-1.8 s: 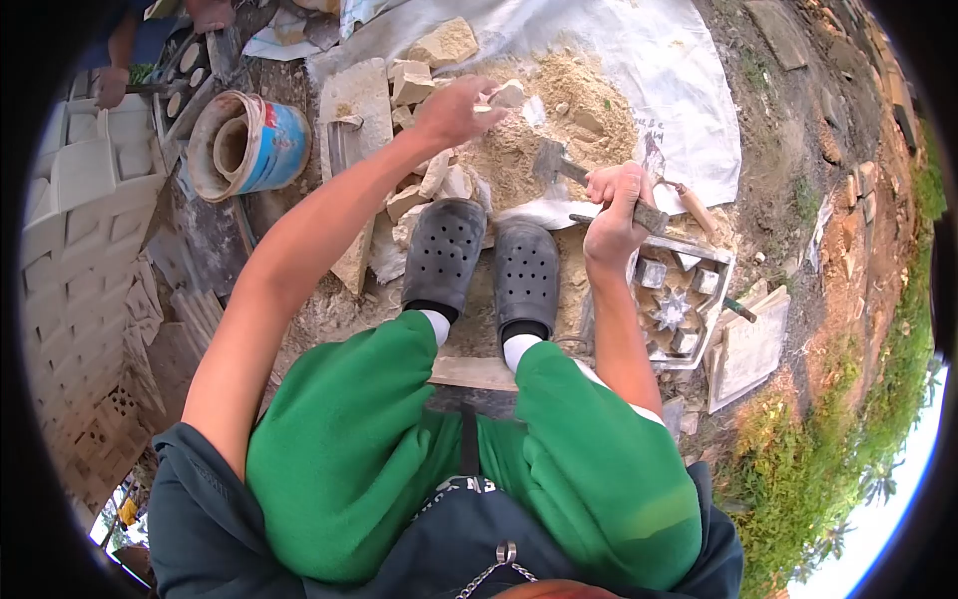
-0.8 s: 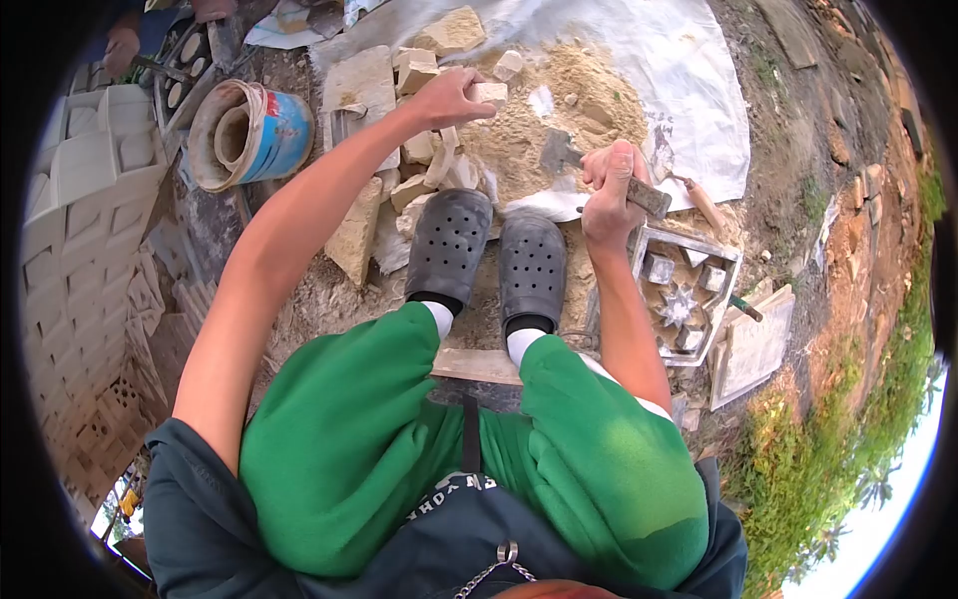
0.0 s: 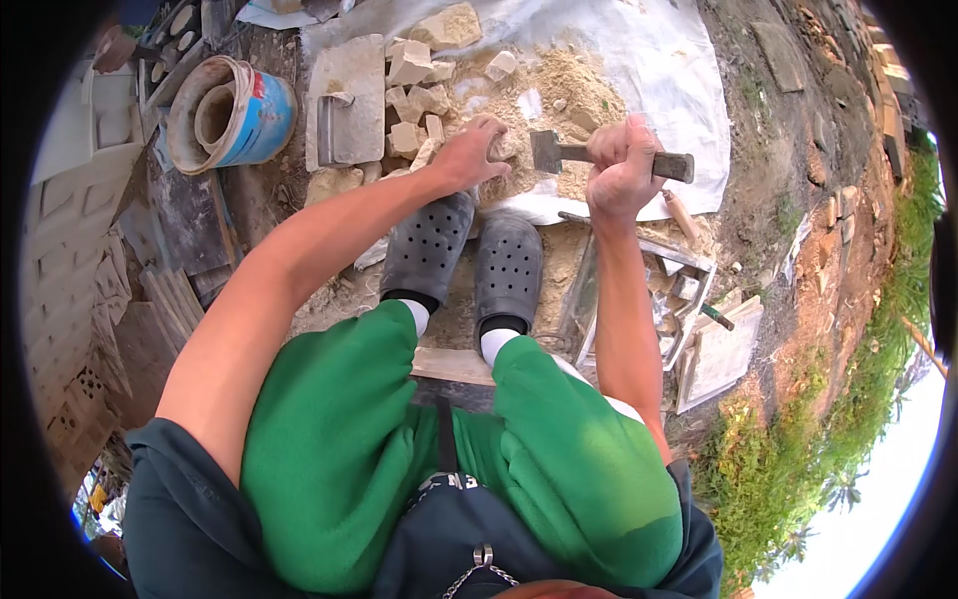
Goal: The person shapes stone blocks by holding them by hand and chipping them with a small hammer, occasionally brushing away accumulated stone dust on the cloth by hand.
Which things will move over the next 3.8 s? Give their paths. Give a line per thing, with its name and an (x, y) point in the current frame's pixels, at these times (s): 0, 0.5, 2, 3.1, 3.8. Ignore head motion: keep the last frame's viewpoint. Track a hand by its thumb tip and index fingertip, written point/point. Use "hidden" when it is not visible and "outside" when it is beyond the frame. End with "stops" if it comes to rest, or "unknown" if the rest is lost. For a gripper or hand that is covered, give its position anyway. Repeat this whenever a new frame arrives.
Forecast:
small hammer with wooden handle: (591, 154) (591, 142) (614, 124) (585, 136) (625, 150)
left hand: (506, 167)/(506, 130) (498, 148)/(483, 133) (496, 145)/(486, 129) (495, 154)/(494, 124) (500, 143)/(505, 132)
right hand: (637, 118)/(624, 162) (644, 97)/(619, 152) (665, 67)/(648, 121) (594, 95)/(577, 127) (686, 101)/(659, 152)

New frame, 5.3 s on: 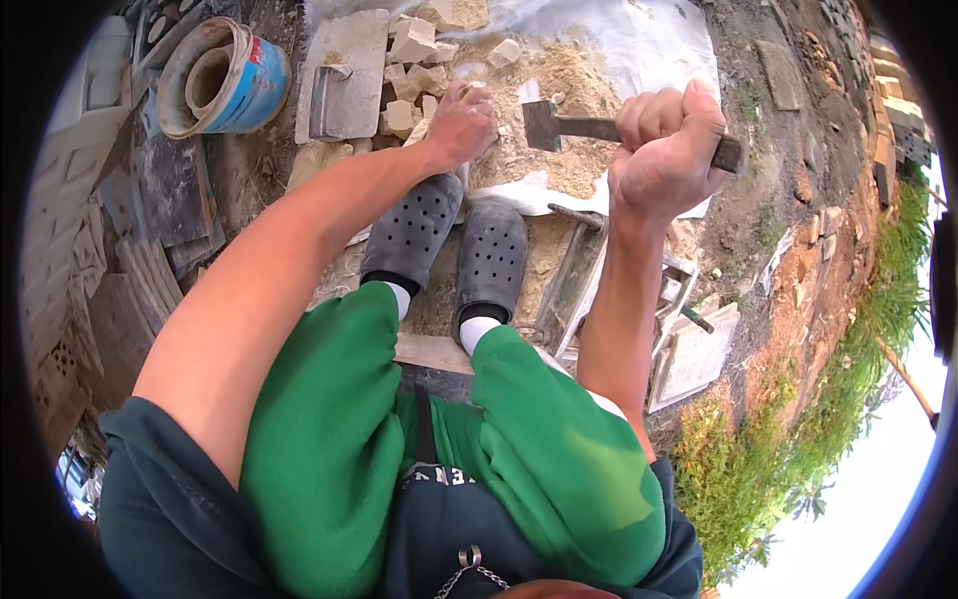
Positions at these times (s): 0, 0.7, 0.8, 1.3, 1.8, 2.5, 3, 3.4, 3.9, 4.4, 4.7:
small hammer with wooden handle: (611, 132) (555, 133) (561, 130) (545, 173) (546, 133) (574, 159) (586, 144) (609, 157) (611, 188) (614, 208) (607, 202)
small pale stone block: (488, 124) (485, 128) (484, 124) hidden hidden (475, 99) stops
flat whitish stone slab: hidden hidden hidden hidden hidden hidden hidden hidden hidden (356, 204) (382, 241)
left hand: (491, 135)/(486, 131) (488, 136)/(482, 130) (490, 142)/(485, 134) (443, 50)/(452, 42) (457, 116)/(457, 111) (415, 180)/(430, 129) (424, 186)/(421, 168) (453, 187)/(445, 174) (426, 195)/(420, 193) (391, 245)/(388, 237) (401, 177)/(399, 154)
right hand: (688, 86)/(660, 144) (593, 96)/(573, 135) (597, 88)/(578, 130) (546, 137)/(533, 153) (569, 92)/(535, 119) (608, 127)/(593, 168) (650, 109)/(637, 153) (691, 128)/(668, 171) (690, 162)/(665, 202) (697, 185)/(667, 225) (697, 183)/(671, 222)

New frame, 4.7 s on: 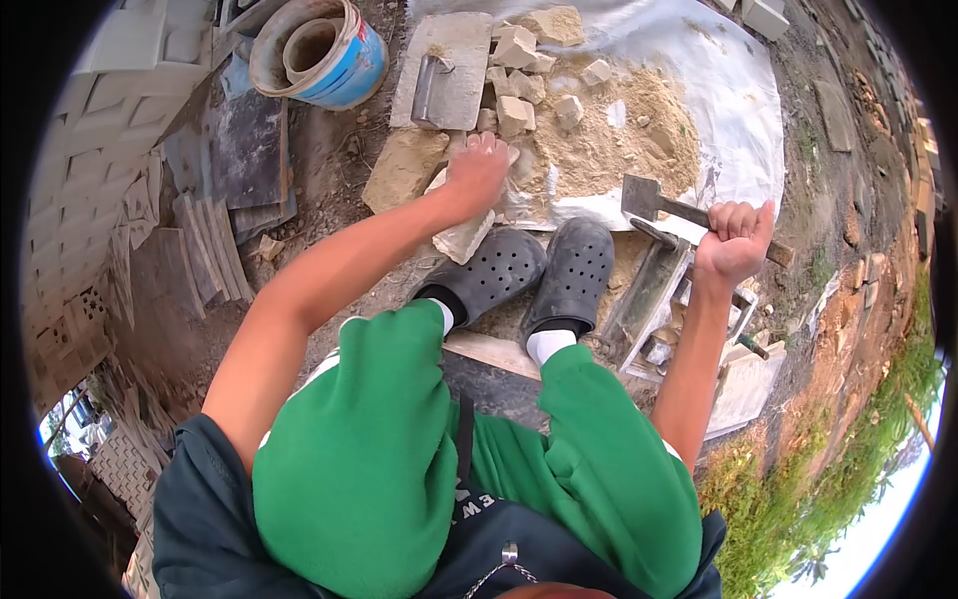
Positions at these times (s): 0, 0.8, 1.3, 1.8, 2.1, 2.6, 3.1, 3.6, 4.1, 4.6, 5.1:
flat whitish stone slab: (464, 235) (464, 235) (464, 235) (464, 235) (464, 235) (464, 235) (464, 235) (464, 235) (474, 231) (440, 211) (436, 199)
left hand: (494, 174)/(495, 151) (471, 167)/(467, 165) (490, 149)/(490, 148) (568, 146)/(560, 132) (508, 199)/(518, 177) (517, 186)/(515, 184) (519, 184)/(519, 177) (523, 222)/(512, 207) (471, 260)/(503, 237) (418, 203)/(433, 186) (551, 236)/(567, 186)
right hand: (772, 204)/(748, 239) (754, 191)/(732, 228) (747, 188)/(726, 228) (761, 204)/(738, 240) (757, 206)/(736, 242) (761, 204)/(740, 239) (758, 197)/(736, 233) (747, 191)/(726, 225) (729, 184)/(711, 216) (729, 185)/(704, 214) (726, 185)/(703, 208)

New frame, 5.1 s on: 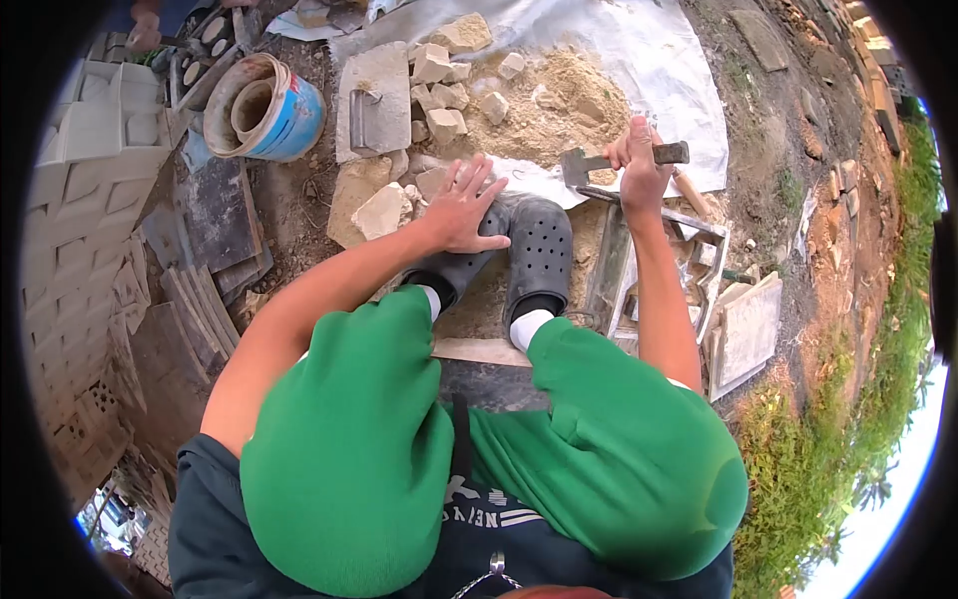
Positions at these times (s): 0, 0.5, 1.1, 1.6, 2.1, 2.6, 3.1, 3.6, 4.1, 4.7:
small hammer with wooden handle: (614, 162) (609, 155) (605, 154) (593, 152) (628, 149) (633, 149) (636, 151) (641, 152) (626, 148) (608, 140)
left hand: (502, 222)/(504, 173) (517, 201)/(514, 172) (430, 136)/(431, 125) (431, 177)/(444, 165) (558, 109)/(553, 91) (554, 106)/(544, 107) (614, 91)/(608, 86) (609, 70)/(600, 50) (526, 109)/(532, 106) (512, 134)/(512, 121)
right hand: (639, 116)/(626, 146) (643, 117)/(630, 152) (612, 122)/(605, 159) (600, 122)/(591, 157) (654, 117)/(636, 147) (653, 116)/(634, 145) (664, 125)/(645, 151) (672, 122)/(653, 150) (669, 106)/(656, 146) (657, 97)/(645, 143)

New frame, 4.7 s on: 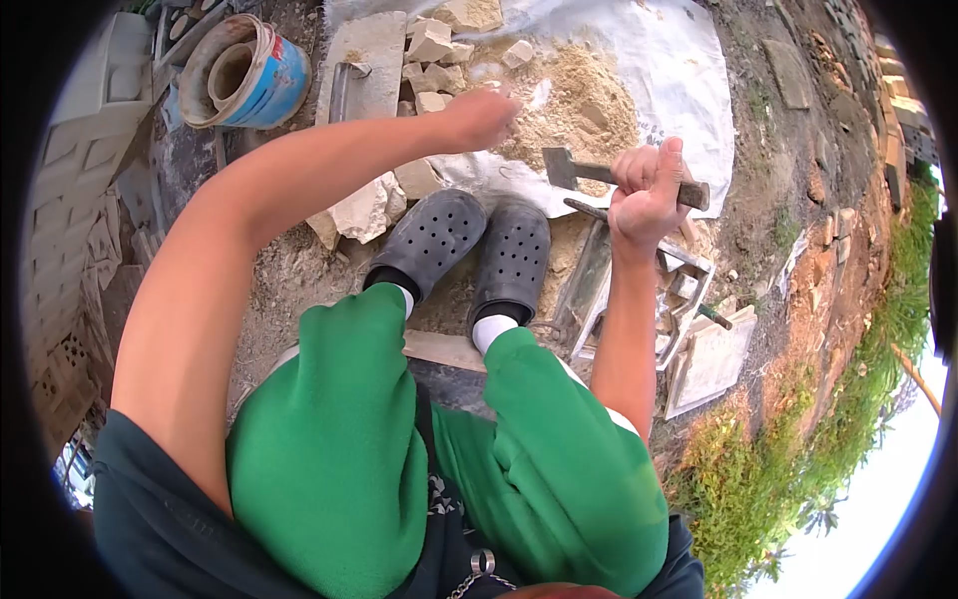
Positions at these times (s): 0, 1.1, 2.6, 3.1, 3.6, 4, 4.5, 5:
small hammer with wooden handle: (611, 175) (559, 143) (607, 161) (627, 162) (567, 108) (552, 102) (557, 119) (550, 113)
small pale stone block: (492, 95) (492, 95) (492, 95) (492, 95) (492, 95) (487, 77) (487, 57) (488, 56)
left hand: (506, 132)/(508, 118) (494, 163)/(491, 151) (519, 150)/(519, 154) (513, 137)/(518, 118) (496, 134)/(504, 111) (477, 90)/(487, 65) (494, 73)/(504, 61) (486, 147)/(483, 135)
right hand: (678, 140)/(650, 187) (581, 92)/(564, 144) (714, 150)/(687, 190) (728, 154)/(699, 192) (605, 57)/(584, 106) (582, 49)/(565, 84) (586, 65)/(561, 109) (574, 58)/(557, 99)

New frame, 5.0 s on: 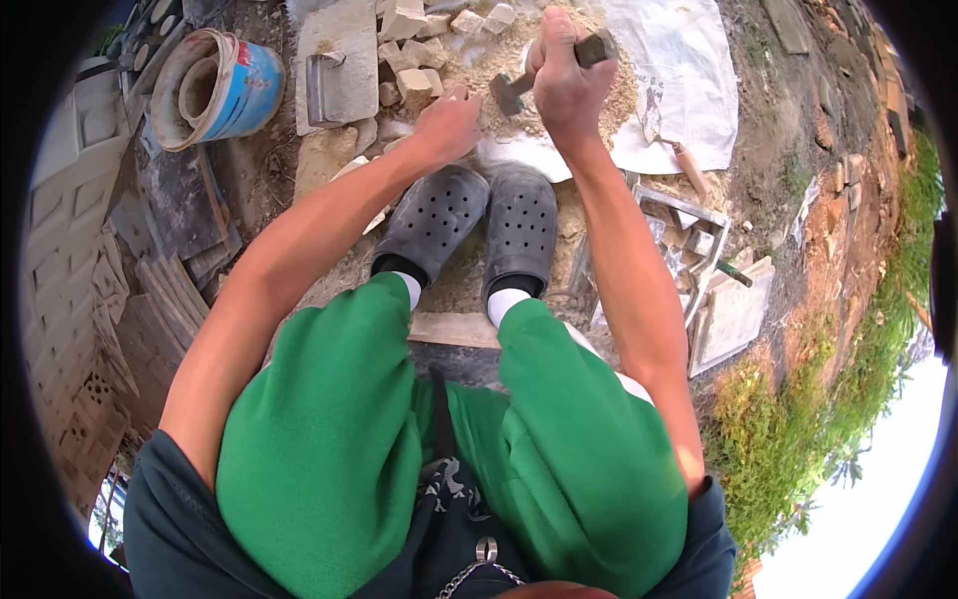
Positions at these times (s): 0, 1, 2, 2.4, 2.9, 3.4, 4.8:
small hammer with wooden handle: (539, 75) (595, 78) (592, 87) (576, 94) (534, 83) (520, 72) (556, 91)
left hand: (477, 118)/(472, 106) (504, 98)/(502, 94) (493, 105)/(490, 85) (493, 101)/(489, 96) (485, 101)/(480, 86) (469, 126)/(470, 106) (451, 132)/(430, 124)
right hand: (558, 13)/(545, 59) (644, 16)/(635, 68) (637, 27)/(611, 79) (602, 35)/(580, 86) (543, 23)/(528, 67) (531, 13)/(525, 60) (611, 37)/(598, 84)

